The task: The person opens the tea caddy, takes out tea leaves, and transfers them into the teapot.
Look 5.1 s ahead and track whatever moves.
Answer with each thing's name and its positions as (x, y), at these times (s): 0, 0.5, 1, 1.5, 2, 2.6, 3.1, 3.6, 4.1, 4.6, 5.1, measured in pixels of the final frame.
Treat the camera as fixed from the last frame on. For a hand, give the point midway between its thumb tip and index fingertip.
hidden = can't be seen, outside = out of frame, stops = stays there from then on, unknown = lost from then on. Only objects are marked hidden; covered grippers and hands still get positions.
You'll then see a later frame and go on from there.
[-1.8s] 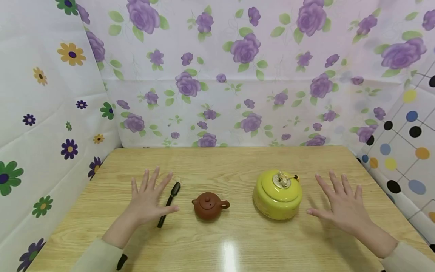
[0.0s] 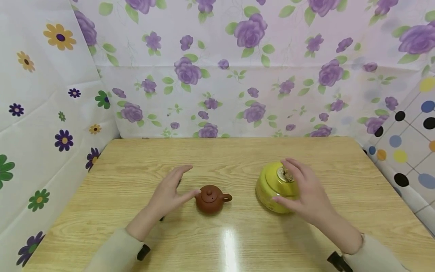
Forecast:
small brown teapot lid: (209, 194) (209, 194) (209, 194) (209, 194) (211, 194) (211, 194) (208, 192) (194, 202) (198, 223) (199, 231) (198, 231)
left hand: (195, 177) (201, 182) (206, 184) (208, 189) (210, 191) (210, 190) (206, 186) (195, 196) (199, 216) (200, 226) (199, 226)
right hand: (271, 178) (245, 187) (225, 184) (214, 191) (210, 195) stops

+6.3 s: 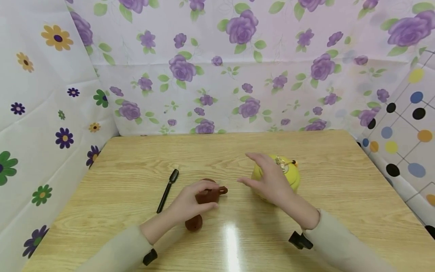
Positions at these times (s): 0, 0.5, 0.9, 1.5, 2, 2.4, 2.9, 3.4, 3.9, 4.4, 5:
yellow tea caddy lid with tassel: (282, 171) (282, 171) (282, 171) (277, 170) (277, 170) (276, 170) (276, 169) (277, 168) (284, 163) (303, 164) (319, 182)
left hand: (217, 194) (233, 181) (246, 175) (257, 172) stops
right hand: (239, 166) (263, 158) (273, 160) (274, 163) (273, 162) (273, 161) (274, 165) (275, 159) (283, 153) (303, 154) (319, 172)

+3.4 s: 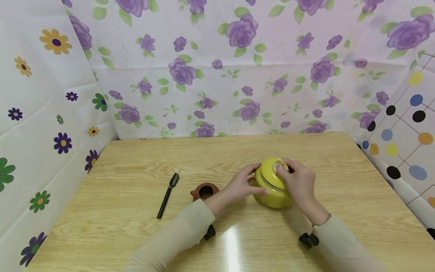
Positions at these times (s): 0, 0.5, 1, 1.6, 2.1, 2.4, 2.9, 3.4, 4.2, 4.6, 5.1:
yellow tea caddy lid with tassel: (278, 172) (285, 167) (305, 168) (321, 185) (325, 199) (327, 202) (324, 205) (325, 209) stops
left hand: (261, 175) (261, 175) (261, 175) (261, 175) (261, 174) (261, 175) (261, 175) (261, 175) (257, 172) (243, 169) (214, 164)
right hand: (276, 162) (284, 156) (305, 157) (321, 175) (324, 189) (324, 192) (321, 195) (322, 198) (319, 191) (312, 180) (300, 174)

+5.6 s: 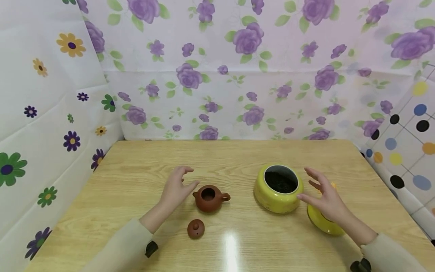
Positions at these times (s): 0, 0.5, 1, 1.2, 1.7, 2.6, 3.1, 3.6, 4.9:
black tea scoop: (175, 195) (175, 195) (172, 195) (172, 195) (174, 195) (176, 191) (177, 186) (177, 177) (203, 157)
left hand: (195, 175) (177, 184) (172, 192) (171, 195) (170, 199) (170, 191) (167, 183) (165, 175) (185, 154)

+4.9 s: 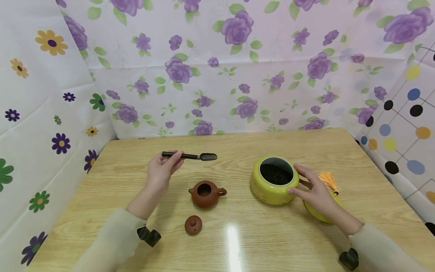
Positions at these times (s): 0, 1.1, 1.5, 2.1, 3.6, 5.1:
black tea scoop: (189, 156) (224, 146) (238, 149) (256, 159) (266, 166) (265, 169)
left hand: (178, 151) (212, 138) (227, 140) (248, 149) (264, 165) (258, 159)

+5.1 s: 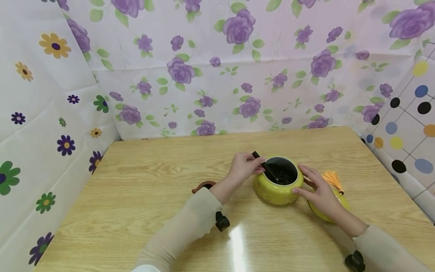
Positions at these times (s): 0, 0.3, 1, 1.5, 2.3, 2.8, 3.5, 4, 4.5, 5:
black tea scoop: (268, 168) (266, 167) (264, 166) (262, 165) (259, 164) (255, 167) (244, 170) (234, 174) (218, 172) (206, 171)
left hand: (261, 159) (258, 158) (254, 156) (252, 154) (246, 152) (242, 155) (231, 158) (222, 162) (207, 161) (194, 161)

